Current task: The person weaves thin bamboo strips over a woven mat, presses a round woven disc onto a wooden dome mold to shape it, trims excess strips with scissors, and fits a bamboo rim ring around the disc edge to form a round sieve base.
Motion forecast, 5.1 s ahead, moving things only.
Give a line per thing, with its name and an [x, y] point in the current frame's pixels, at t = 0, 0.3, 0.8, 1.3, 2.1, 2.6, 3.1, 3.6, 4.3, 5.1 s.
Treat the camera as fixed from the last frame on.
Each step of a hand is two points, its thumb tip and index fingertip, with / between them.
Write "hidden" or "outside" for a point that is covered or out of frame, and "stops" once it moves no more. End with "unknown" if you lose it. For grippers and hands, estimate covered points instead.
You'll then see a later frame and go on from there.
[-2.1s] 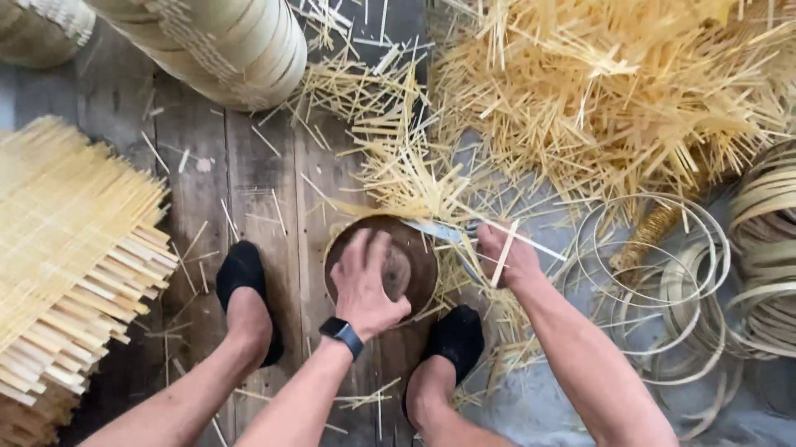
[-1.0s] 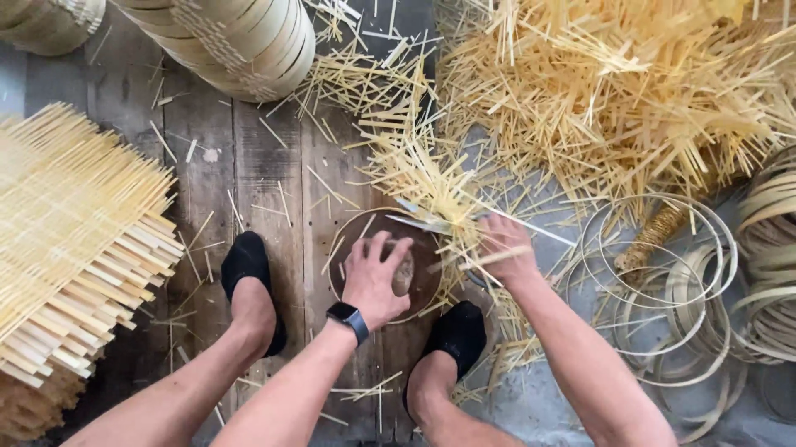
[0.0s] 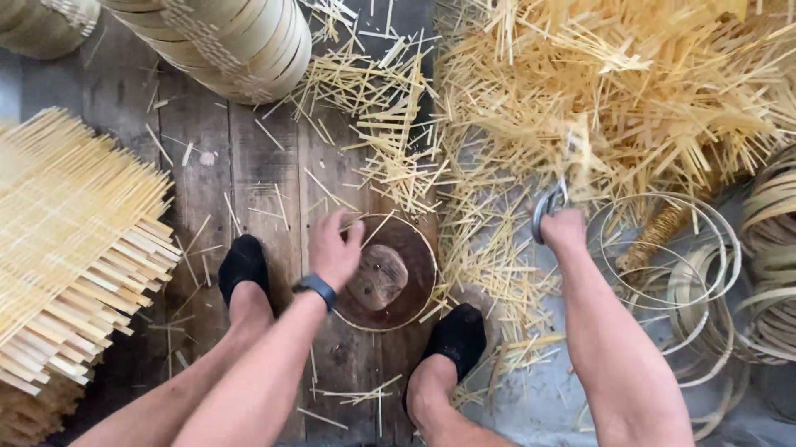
round wooden mold with knob: [381, 273] [381, 273] [381, 273] [395, 277] [392, 254] [434, 270] [507, 271] [493, 279] [488, 284] [385, 242]
round woven bamboo disc: [381, 273] [381, 273] [398, 274] [395, 277] [392, 254] [395, 253] [358, 251] outside outside hidden
left hand: [370, 229]/[360, 211] [399, 203]/[396, 212] [406, 213]/[398, 215] [350, 259]/[344, 255] [350, 276]/[341, 258] [367, 239]/[364, 224] [420, 283]/[399, 245] [274, 100]/[300, 50] outside [334, 236]/[349, 238]
right hand: [524, 206]/[554, 219] [462, 262]/[469, 248] [447, 262]/[452, 263] [446, 275]/[444, 278] [438, 277]/[450, 258] [449, 291]/[460, 243] [543, 291]/[531, 253] [536, 295]/[516, 259] [528, 297]/[517, 263] [441, 243]/[420, 227]

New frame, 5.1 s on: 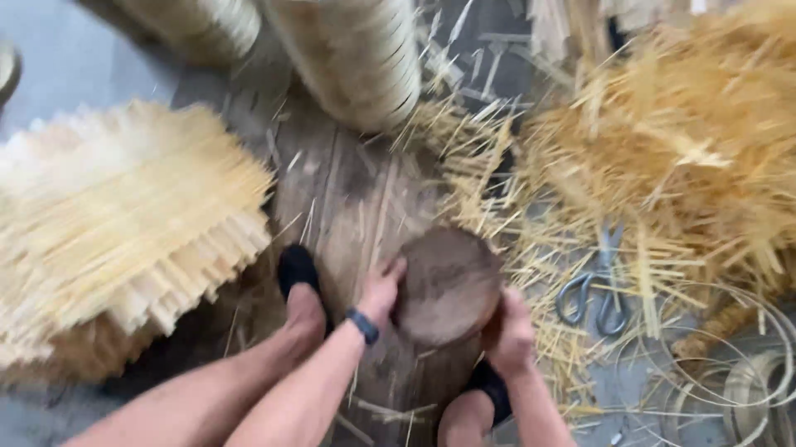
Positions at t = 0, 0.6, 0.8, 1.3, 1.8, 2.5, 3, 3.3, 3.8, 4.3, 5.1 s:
woven bamboo mat: [143, 199] [143, 199] [170, 196] [440, 276] [446, 287] [455, 283] [454, 284] [445, 287] stops
thin bamboo rim ring: [756, 361] [756, 361] [756, 361] [756, 361] [756, 361] [756, 361] outside [687, 344] [487, 285] [472, 249] [463, 284]
left hand: [403, 270]/[412, 275] [255, 221]/[273, 208] [268, 210]/[281, 202] [449, 371]/[476, 362] [418, 301]/[397, 255] [433, 346]/[471, 301] [439, 351]/[469, 299] [601, 421]/[616, 347] [393, 227]/[410, 233] [388, 230]/[396, 260] [396, 239]/[405, 261]
right hand: [505, 299]/[486, 280] [496, 326]/[484, 324] [495, 326]/[483, 323] [582, 303]/[519, 292] [509, 320]/[505, 306] [621, 337]/[627, 333] [785, 442]/[788, 442] [783, 337]/[753, 334] [610, 233]/[562, 246] [575, 260]/[547, 272] [552, 257]/[529, 263]

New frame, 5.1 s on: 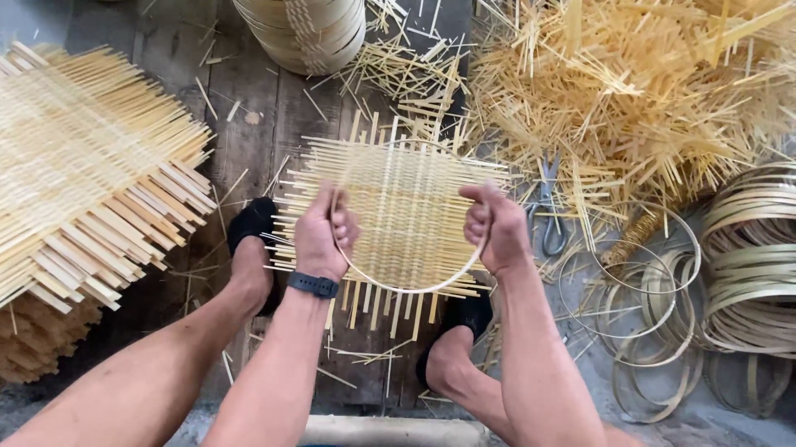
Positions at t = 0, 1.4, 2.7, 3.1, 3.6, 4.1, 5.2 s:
woven bamboo mat: [396, 217] [396, 217] [388, 197] [390, 198] [389, 208] [392, 204] [453, 194]
thin bamboo rim ring: [410, 217] [393, 225] [394, 215] [394, 222] hidden hidden hidden
left hand: [335, 183]/[347, 206] [339, 224]/[332, 221] [395, 166]/[398, 160] [392, 172]/[391, 165] [395, 168]/[385, 183] [375, 156]/[369, 161] [416, 201]/[406, 203]
right hand: [489, 185]/[469, 194] [454, 209]/[460, 206] [361, 286]/[366, 228] [379, 276]/[367, 227] [416, 175]/[419, 186] [388, 165]/[401, 189] [567, 265]/[570, 272]

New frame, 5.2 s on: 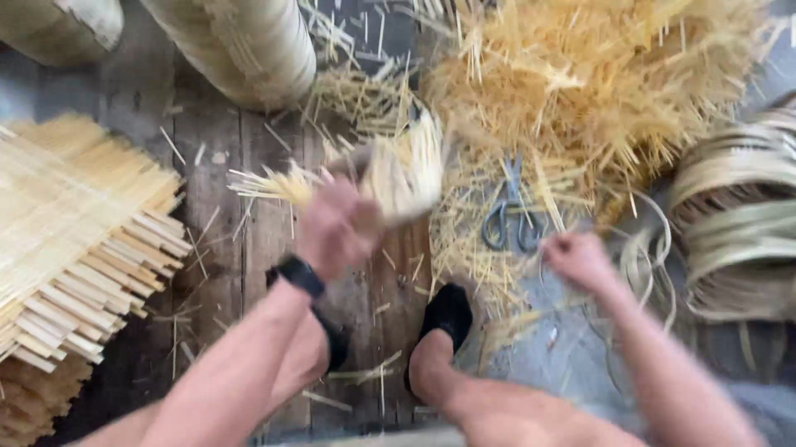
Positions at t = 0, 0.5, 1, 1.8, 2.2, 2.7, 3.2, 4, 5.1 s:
metal scissors: [511, 202] [507, 209] [500, 236] [445, 212] [445, 213] [441, 211] [447, 226] [433, 215] [439, 215]
round wooden mold with knob: [361, 174] [368, 225] [378, 227] [378, 232] [380, 239] [380, 235] [377, 241] stops
woven bamboo mat: [379, 184] [365, 219] [384, 219] [381, 227] [384, 235] [381, 229] [378, 233] stops
left hand: [375, 203]/[365, 205] [404, 238]/[355, 194] [384, 256]/[397, 205] [395, 248]/[379, 194] [387, 259]/[396, 205] [400, 245]/[384, 201] [394, 252]/[382, 201] [396, 257]/[386, 206] [394, 257]/[375, 201]
right hand: [539, 244]/[545, 251] [489, 245]/[501, 238] [484, 256]/[487, 266] [462, 237]/[472, 215] [453, 229]/[466, 209] [445, 231]/[459, 207] [461, 233]/[466, 222] [456, 239]/[460, 216] [447, 226]/[475, 206]

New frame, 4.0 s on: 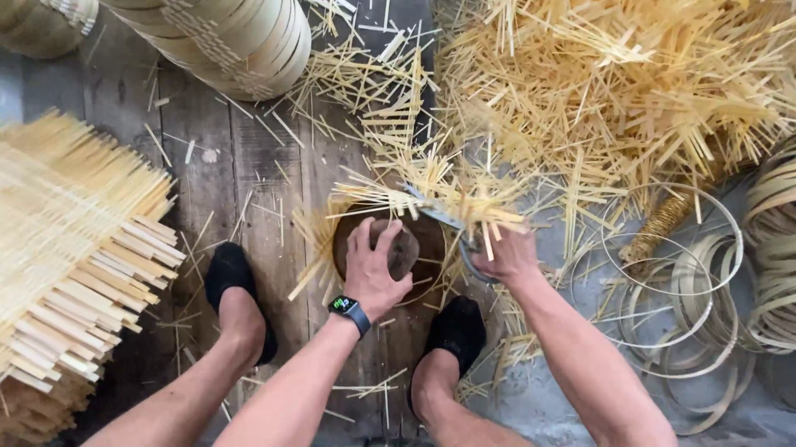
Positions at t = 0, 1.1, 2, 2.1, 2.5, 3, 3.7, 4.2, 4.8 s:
metal scissors: [455, 223] [461, 226] [448, 226] [448, 225] [451, 226] [450, 225] [479, 214] [508, 197] [508, 197]
round wooden mold with knob: [388, 251] [385, 252] [384, 253] [383, 253] [381, 255] [382, 258] [380, 263] [392, 267] [392, 262]
left hand: [408, 276]/[396, 221] [405, 277]/[385, 214] [405, 283]/[408, 229] [401, 287]/[407, 230] [389, 293]/[410, 239] [388, 296]/[413, 251] [383, 307]/[410, 274] [408, 208]/[400, 204] [343, 232]/[340, 231]
right hand: [482, 250]/[488, 224] [471, 237]/[504, 216] [488, 243]/[493, 225] [484, 240]/[493, 234] [489, 236]/[488, 229] [487, 241]/[489, 243] [492, 237]/[497, 225] [445, 250]/[453, 242] [444, 273]/[447, 267]

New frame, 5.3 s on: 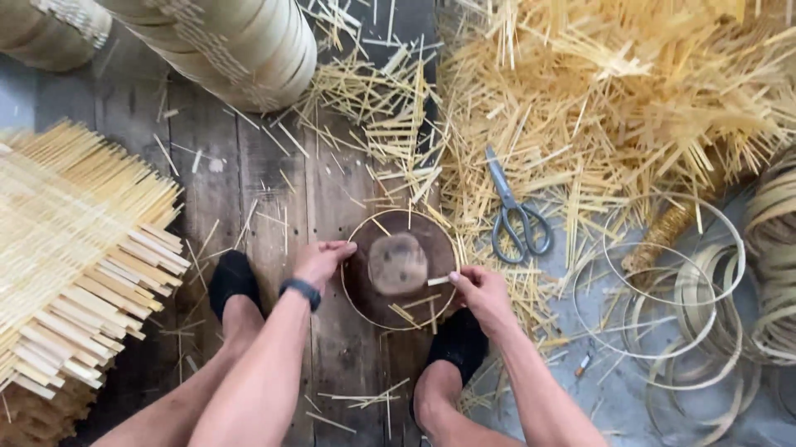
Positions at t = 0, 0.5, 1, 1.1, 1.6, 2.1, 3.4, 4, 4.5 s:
round wooden mold with knob: [399, 267] [402, 250] [414, 279] [417, 276] [412, 270] [482, 273] [439, 280] [430, 274] [373, 245]
woven bamboo mat: [399, 268] [402, 251] [404, 249] [407, 242] [395, 241] [367, 244] outside outside hidden
left hand: [353, 247]/[349, 245] [369, 286]/[375, 284] [401, 253]/[399, 227] [405, 233]/[408, 221] [370, 245]/[372, 224] [327, 206]/[332, 206] outside [290, 106]/[264, 44] [269, 229]/[264, 218]
right hand: [450, 276]/[451, 277] [438, 285]/[433, 287] [400, 315]/[440, 258] [396, 317]/[433, 262] [393, 304]/[435, 251] [500, 299]/[503, 255] [452, 303]/[467, 258] [462, 284]/[448, 259] [429, 277]/[419, 281]

